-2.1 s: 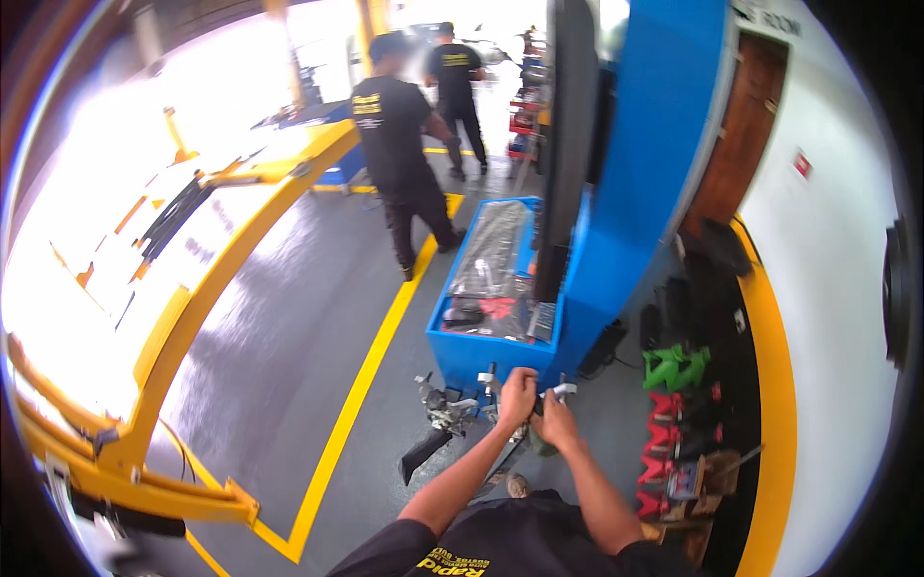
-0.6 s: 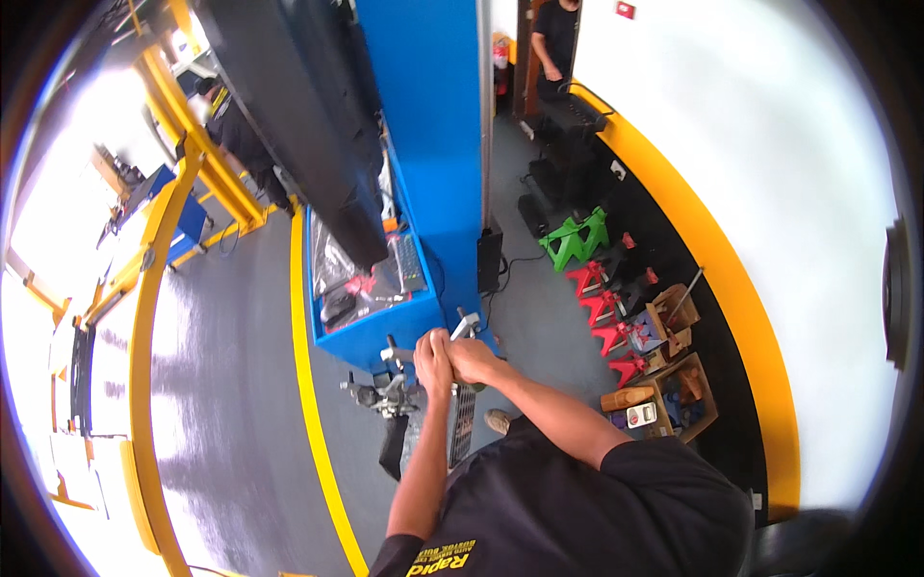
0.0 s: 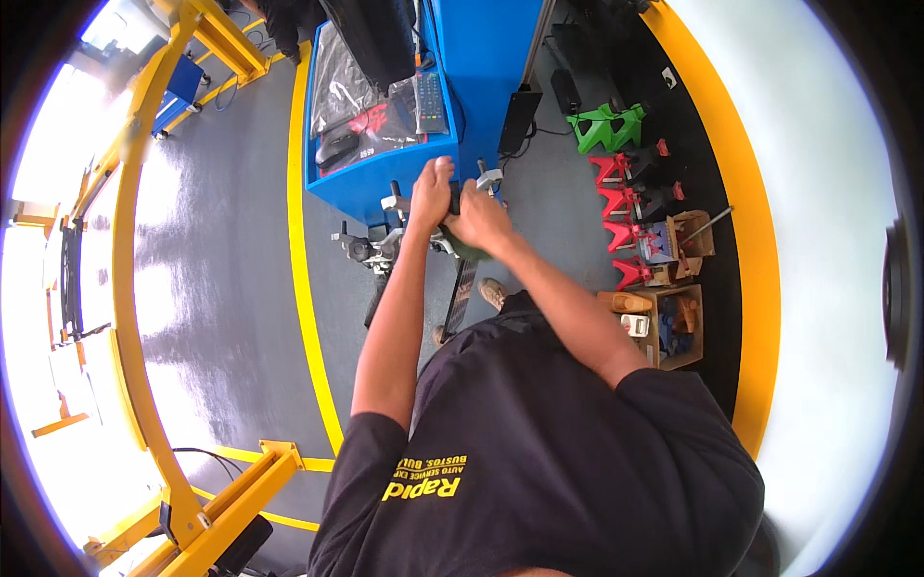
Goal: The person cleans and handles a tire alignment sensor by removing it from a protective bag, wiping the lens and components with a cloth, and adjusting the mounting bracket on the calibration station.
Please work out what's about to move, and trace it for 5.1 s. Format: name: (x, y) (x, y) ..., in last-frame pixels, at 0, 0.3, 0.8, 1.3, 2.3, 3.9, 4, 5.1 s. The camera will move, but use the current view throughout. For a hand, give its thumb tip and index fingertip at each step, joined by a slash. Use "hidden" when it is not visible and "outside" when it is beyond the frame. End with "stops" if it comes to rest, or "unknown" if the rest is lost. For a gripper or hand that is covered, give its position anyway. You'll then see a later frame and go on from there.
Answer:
dark green cloth: (469, 250) (486, 224) (496, 233) (500, 254) (483, 269) (492, 257) (488, 249) (495, 237)
wheel alignment clamp with black knob: (449, 216) (452, 210) (456, 209) (454, 218) (455, 220) (451, 211) (447, 213) (465, 205)
left hand: (443, 156)/(449, 158) (436, 181)/(437, 175) (426, 189)/(439, 182) (411, 174)/(434, 169) (448, 158)/(466, 175) (423, 162)/(441, 170) (418, 170)/(434, 173) (442, 170)/(455, 181)
right hand: (448, 217)/(469, 198) (456, 197)/(459, 183) (453, 200)/(464, 186) (456, 234)/(473, 198) (462, 220)/(476, 223) (462, 235)/(479, 226) (464, 231)/(480, 219) (462, 213)/(479, 190)

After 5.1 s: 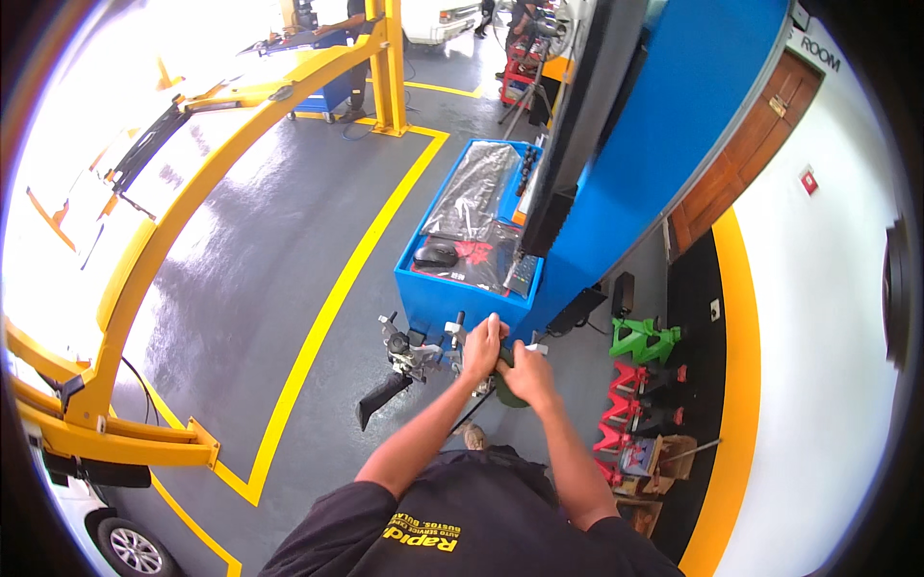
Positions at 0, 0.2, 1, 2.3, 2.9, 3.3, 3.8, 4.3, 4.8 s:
dark green cloth: (510, 394) (514, 390) (491, 394) (504, 400) (509, 402) (494, 396) (497, 394) (504, 401) (519, 396)
left hand: (495, 321)/(499, 334) (488, 343)/(484, 339) (505, 331)/(501, 320) (503, 332)/(497, 331) (496, 332)/(497, 330) (510, 334)/(514, 336) (491, 314)/(494, 328) (508, 334)/(505, 339) (501, 332)/(500, 339)
right hand: (493, 363)/(515, 351) (492, 363)/(498, 343) (489, 374)/(509, 364) (491, 377)/(512, 354) (488, 380)/(511, 350) (490, 369)/(513, 353) (485, 367)/(506, 351) (497, 368)/(511, 353) (511, 374)/(514, 354)

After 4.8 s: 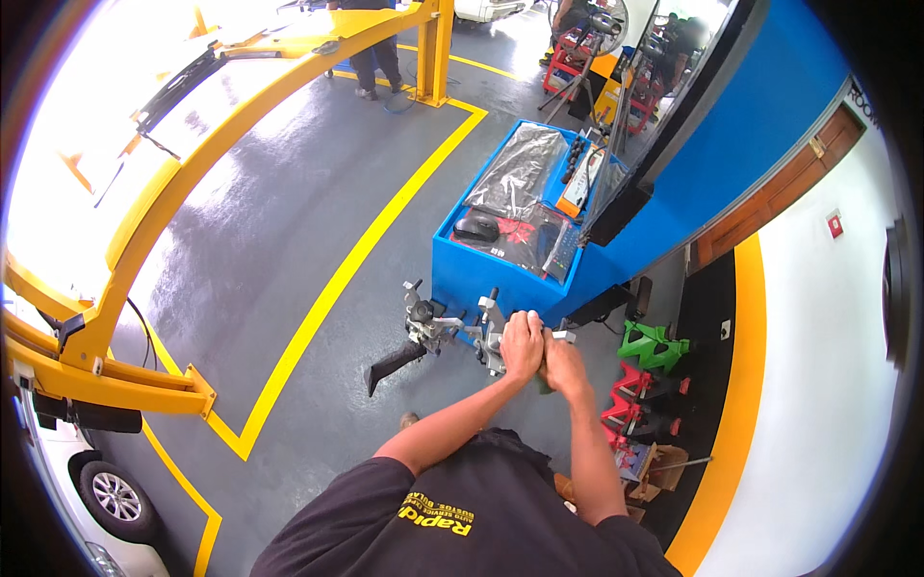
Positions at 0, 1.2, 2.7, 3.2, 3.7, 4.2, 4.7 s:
left hand: (539, 316)/(535, 323) (544, 321)/(537, 322) (531, 321)/(526, 323) (542, 311)/(529, 315) (546, 323)/(529, 323) (544, 324)/(529, 323) (530, 284)/(534, 282)
right hand: (539, 359)/(545, 340) (526, 354)/(546, 335) (529, 367)/(548, 342) (520, 359)/(540, 333) (522, 363)/(540, 325) (523, 362)/(540, 335) (509, 357)/(517, 335)

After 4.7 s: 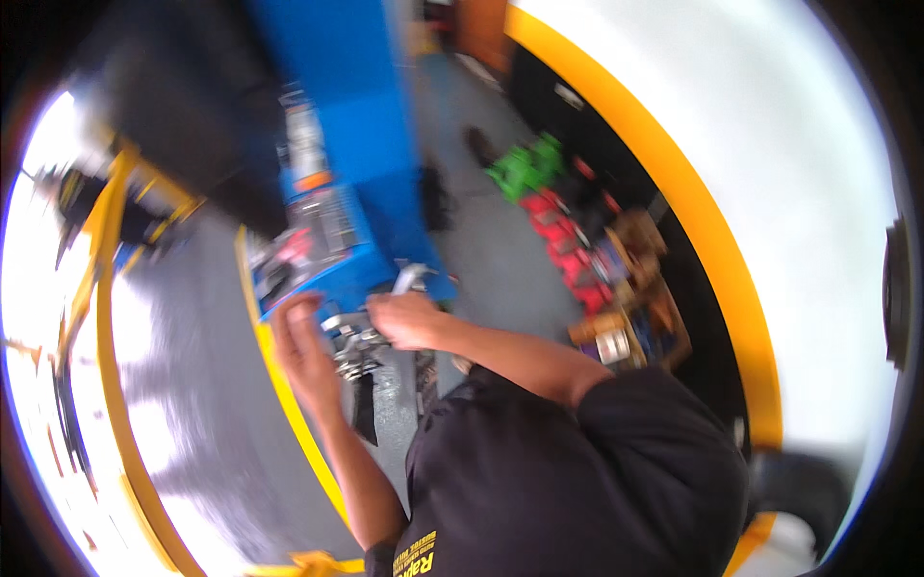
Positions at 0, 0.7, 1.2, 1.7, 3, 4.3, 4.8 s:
dark green cloth: (429, 335) (424, 339) (426, 321) (417, 324) (433, 325) (420, 305) (395, 318)
left hand: (301, 310)/(310, 299) (379, 314)/(384, 312) (375, 307)/(375, 300) (369, 283)/(387, 289) (378, 297)/(376, 296) (366, 305)/(387, 311) (359, 305)/(383, 303)
right hand: (395, 335)/(381, 315) (397, 324)/(375, 304) (385, 309)/(377, 292) (391, 309)/(394, 291) (417, 318)/(390, 288) (389, 316)/(393, 289) (373, 307)/(392, 297)

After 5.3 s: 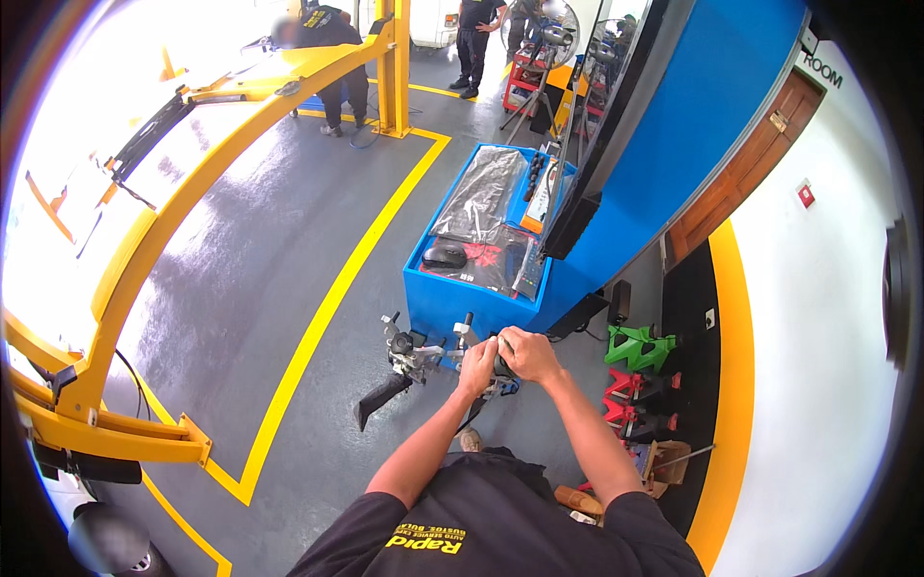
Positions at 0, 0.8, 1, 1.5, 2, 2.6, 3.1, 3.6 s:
dark green cloth: (507, 369) (507, 370) (500, 373) (507, 371) (507, 398) (503, 369) (493, 370) hidden
left hand: (493, 338)/(493, 351) (495, 341)/(494, 353) (497, 343)/(492, 355) (498, 343)/(495, 352) (499, 342)/(493, 355) (488, 341)/(491, 353) (474, 329)/(490, 347) (471, 327)/(492, 347)
right hand: (499, 342)/(502, 339) (505, 340)/(507, 342) (514, 343)/(516, 347) (508, 343)/(505, 341) (509, 358)/(519, 353) (491, 332)/(501, 346) (482, 343)/(489, 343) (501, 330)/(502, 345)

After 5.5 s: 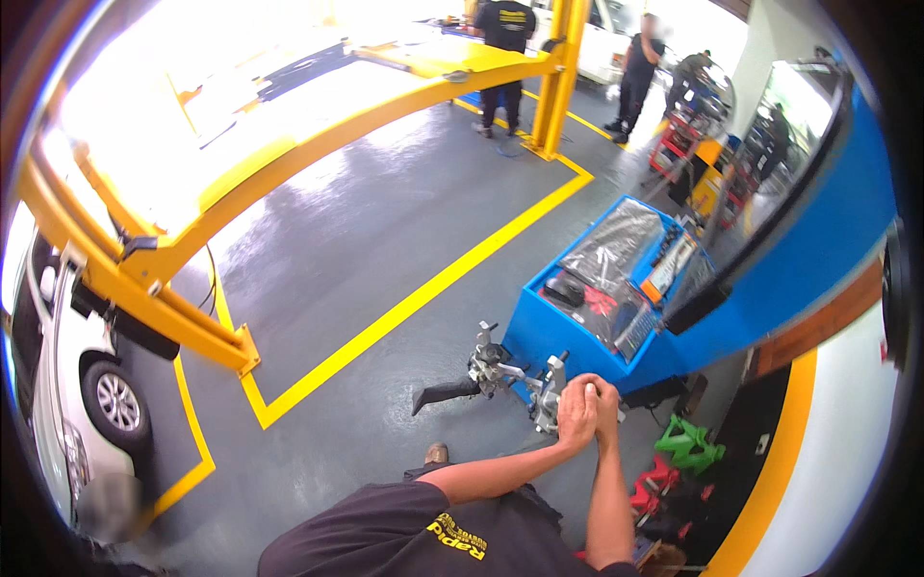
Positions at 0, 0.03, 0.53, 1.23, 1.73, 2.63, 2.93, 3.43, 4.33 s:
left hand: (597, 389)/(597, 383) (603, 390)/(603, 385) (590, 381)/(585, 374) (586, 365)/(589, 365) (587, 374)/(589, 374) (607, 377)/(608, 383) (600, 356)/(602, 367) (578, 365)/(589, 365) (611, 369)/(606, 392)
right hand: (591, 386)/(585, 387) (597, 387)/(591, 388) (598, 374)/(588, 384) (593, 375)/(584, 384) (597, 385)/(590, 385) (598, 396)/(598, 404) (593, 390)/(589, 396) (594, 377)/(589, 381) (601, 397)/(593, 401)

